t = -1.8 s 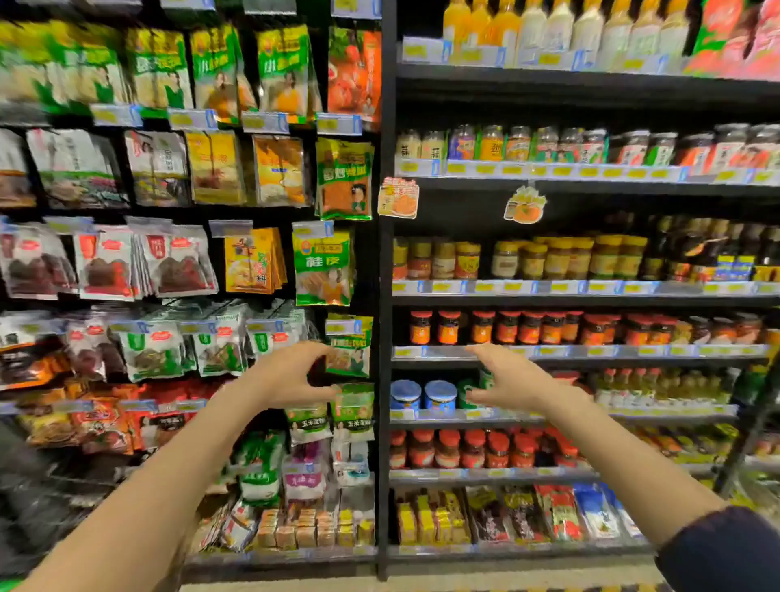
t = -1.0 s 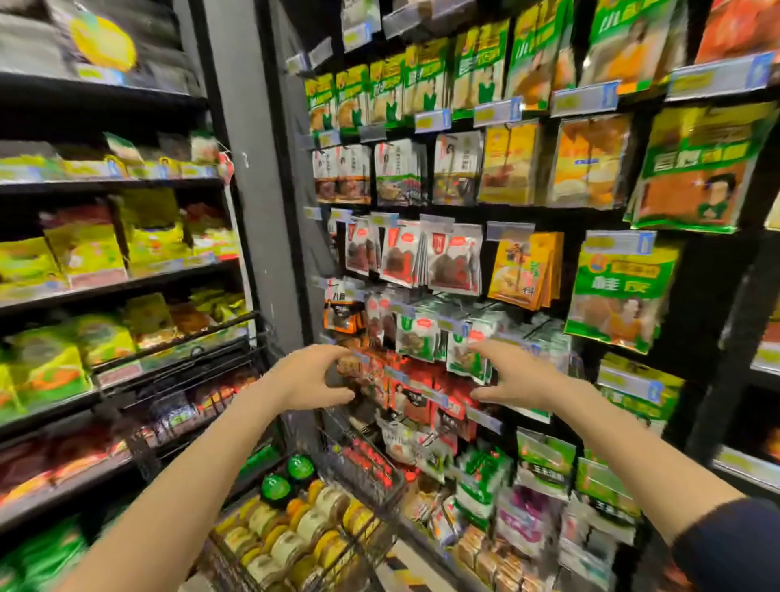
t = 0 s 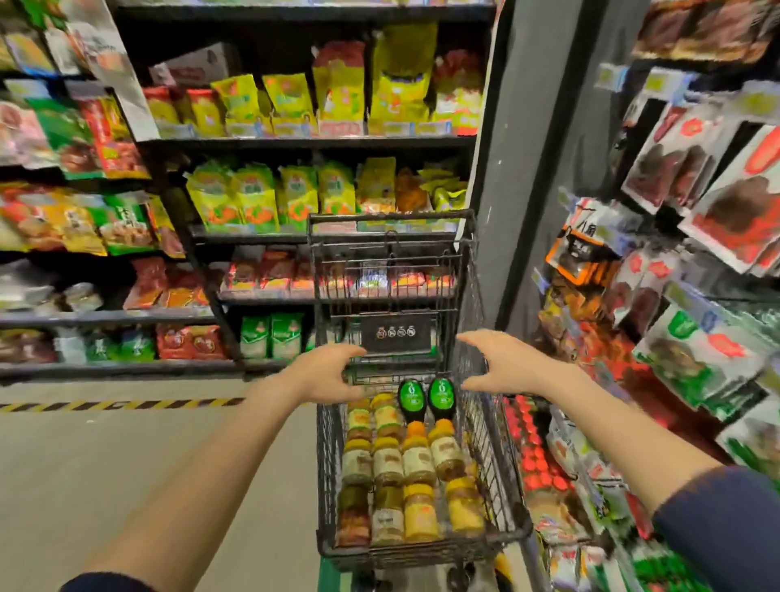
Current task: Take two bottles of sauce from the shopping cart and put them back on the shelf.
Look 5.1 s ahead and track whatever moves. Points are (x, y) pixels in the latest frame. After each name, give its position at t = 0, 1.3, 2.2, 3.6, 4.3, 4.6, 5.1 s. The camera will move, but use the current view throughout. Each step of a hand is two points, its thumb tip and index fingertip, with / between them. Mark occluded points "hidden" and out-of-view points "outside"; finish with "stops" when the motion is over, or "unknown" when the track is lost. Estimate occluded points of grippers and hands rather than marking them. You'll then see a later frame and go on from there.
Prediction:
gold-lidded sauce jar with red label: (353, 516) (353, 516) (357, 527) (369, 457) (370, 430) (389, 388) (519, 257)
gold-lidded sauce jar with cream label: (388, 515) (388, 515) (388, 515) (383, 548) (402, 472) (439, 398) (621, 276)
left hand: (371, 390)/(366, 344) (375, 501)/(370, 479) (371, 520)/(338, 516) (387, 463)/(370, 453) (387, 437)/(372, 420) (399, 405)/(389, 379) (527, 295)/(517, 256)
right hand: (459, 382)/(454, 330) (402, 486)/(402, 458) (410, 522)/(409, 494) (376, 541)/(390, 526) (395, 483)/(399, 479) (427, 418)/(436, 405) (598, 321)/(619, 275)

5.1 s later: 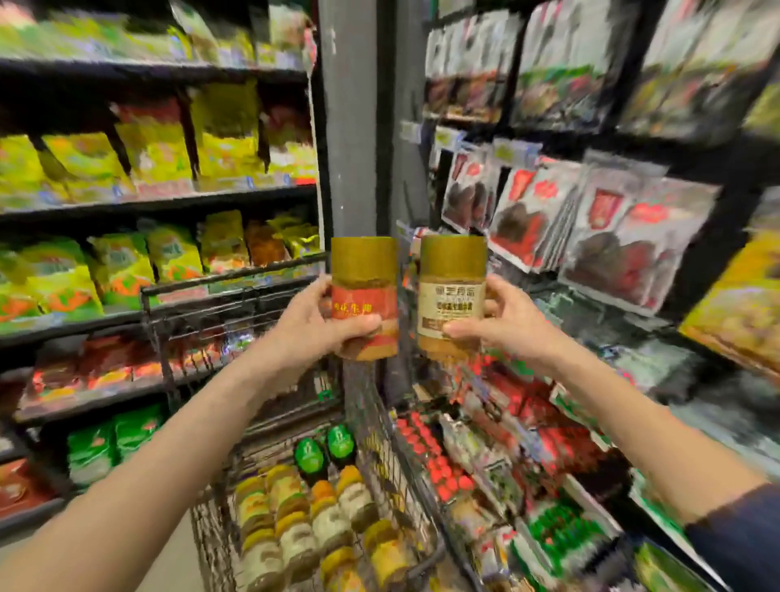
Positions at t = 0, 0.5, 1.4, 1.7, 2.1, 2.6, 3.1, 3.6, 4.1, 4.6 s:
gold-lidded sauce jar with red label: (364, 298) outside hidden hidden hidden hidden hidden hidden hidden hidden
gold-lidded sauce jar with cream label: (451, 297) outside hidden hidden hidden hidden hidden hidden hidden hidden
left hand: (380, 331)/(366, 295) (776, 446)/outside unknown
right hand: (442, 340)/(451, 294) outside unknown

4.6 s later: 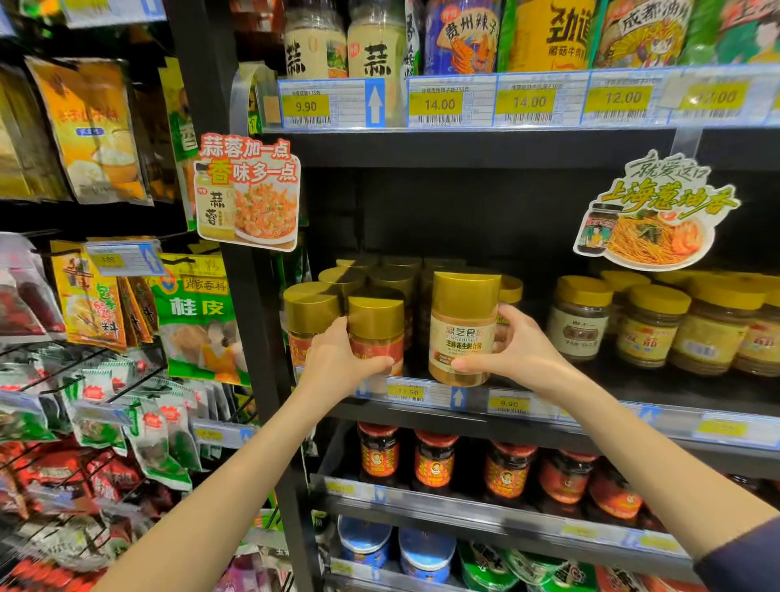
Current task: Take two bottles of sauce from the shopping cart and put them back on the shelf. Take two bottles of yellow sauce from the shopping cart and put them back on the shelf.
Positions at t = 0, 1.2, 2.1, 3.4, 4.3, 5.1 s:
gold-lidded sauce jar with cream label: (463, 328) (462, 314) (433, 338) (452, 347) hidden hidden
left hand: (394, 359)/(357, 318) (483, 280)/(451, 260) (450, 321)/(427, 284) (356, 462)/(361, 400) unknown
right hand: (450, 362)/(469, 304) (454, 351)/(467, 300) (495, 424)/(485, 367) (507, 458)/(471, 380) outside outside

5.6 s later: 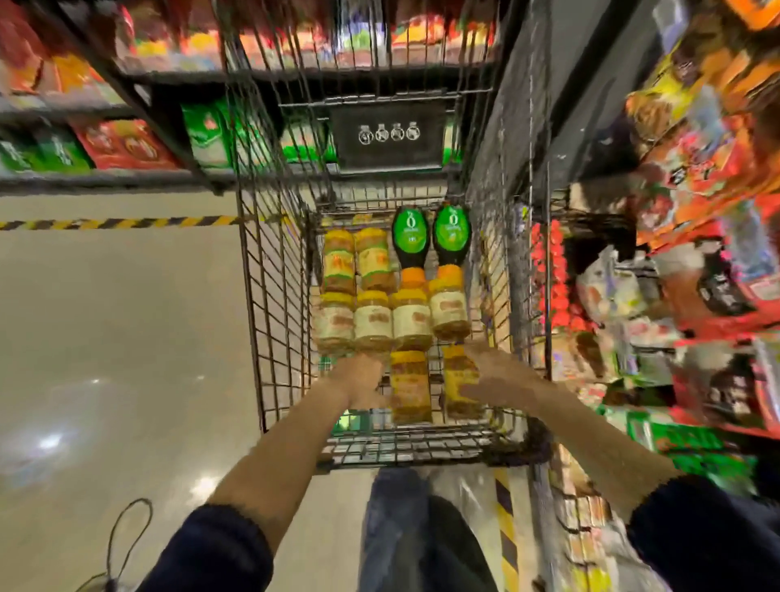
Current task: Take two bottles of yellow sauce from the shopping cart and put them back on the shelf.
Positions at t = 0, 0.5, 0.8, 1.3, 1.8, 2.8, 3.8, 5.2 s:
yellow-lidded sauce jar with yellow label: (409, 386) (409, 387) (410, 385) (393, 359) (385, 350) (377, 238) hidden hidden
yellow-lidded sauce jar with yellow label: (461, 381) (461, 383) (462, 383) (461, 386) (447, 384) (653, 255) hidden hidden
left hand: (404, 396)/(375, 380) (433, 401)/(401, 396) (428, 401)/(418, 386) (409, 370)/(402, 346) (403, 363)/(398, 340) (470, 366)/(363, 184) unknown
right hand: (463, 378)/(455, 343) (443, 395)/(457, 371) (451, 401)/(466, 383) (451, 401)/(468, 386) (427, 404)/(452, 386) (651, 510)/(665, 207) unknown

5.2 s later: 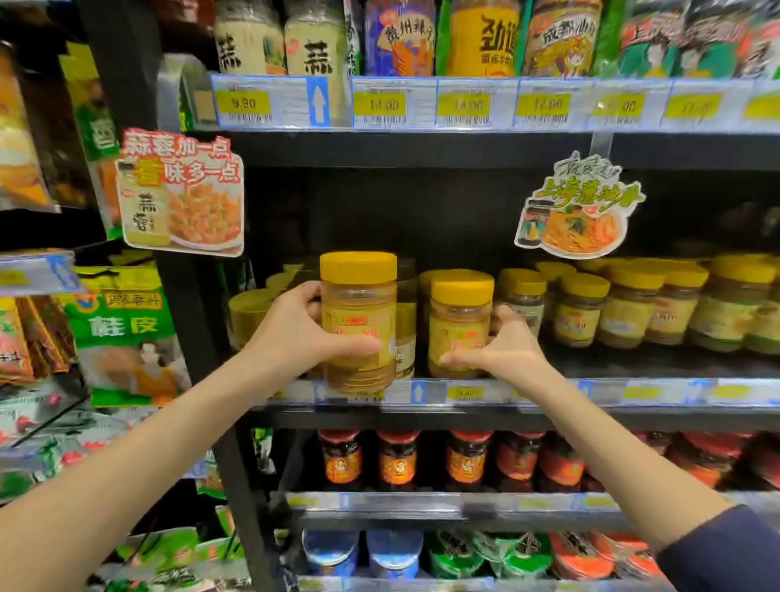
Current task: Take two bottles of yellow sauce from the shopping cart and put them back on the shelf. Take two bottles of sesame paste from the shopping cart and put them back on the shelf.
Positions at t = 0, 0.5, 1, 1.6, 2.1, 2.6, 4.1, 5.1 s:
yellow-lidded sauce jar with yellow label: (358, 321) (386, 327) (409, 340) (513, 350) (541, 352) (542, 314) (518, 337) hidden
yellow-lidded sauce jar with yellow label: (459, 325) (452, 331) (458, 330) (496, 316) (496, 316) (496, 316) (496, 316) hidden
left hand: (383, 346)/(355, 291) (411, 354)/(380, 294) (438, 366)/(393, 307) (533, 372)/(484, 312) (557, 378)/(512, 319) (455, 413)/(453, 349) (476, 468)/(477, 389) unknown
right hand: (436, 359)/(473, 314) (428, 369)/(461, 323) (431, 366)/(455, 322) (515, 321)/(495, 283) (535, 325)/(531, 289) (539, 294)/(533, 259) (589, 438)/(566, 365) outside

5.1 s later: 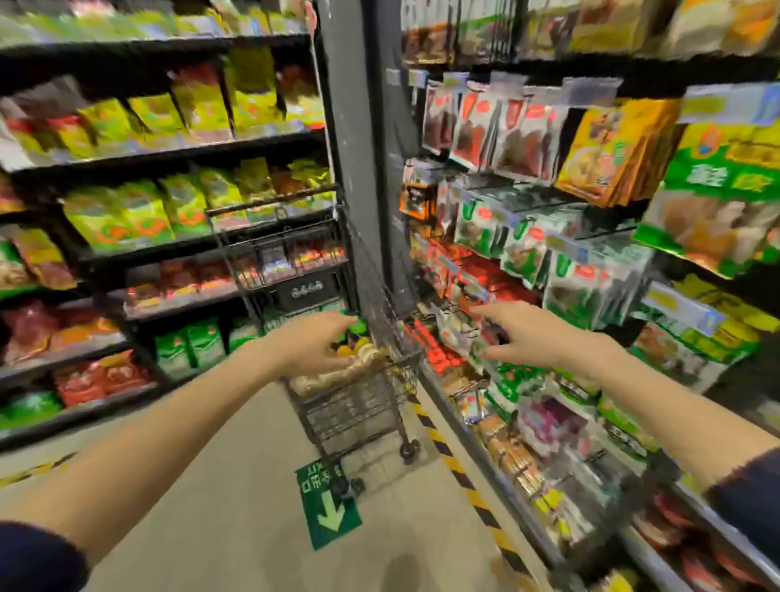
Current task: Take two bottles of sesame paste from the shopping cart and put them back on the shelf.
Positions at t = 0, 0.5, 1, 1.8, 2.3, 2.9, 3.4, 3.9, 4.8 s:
sesame paste jar with yellow lid and pale label: hidden (303, 389) (303, 389) (301, 391) (302, 391) (301, 349) (296, 336) (293, 335) (327, 225)
sesame paste jar with yellow lid and pale label: hidden (325, 378) (325, 378) (325, 378) (325, 378) (329, 375) (326, 383) (324, 391) (370, 217)
left hand: (361, 358)/(366, 312) (291, 333)/(288, 303) (313, 327)/(298, 322) (315, 373)/(305, 377) (304, 371)/(308, 367) (311, 328)/(307, 328) (303, 315)/(296, 312) (301, 314)/(297, 313) (345, 217)/(329, 219)
right hand: (482, 350)/(472, 304) (361, 315)/(353, 287) (354, 303)/(346, 291) unknown

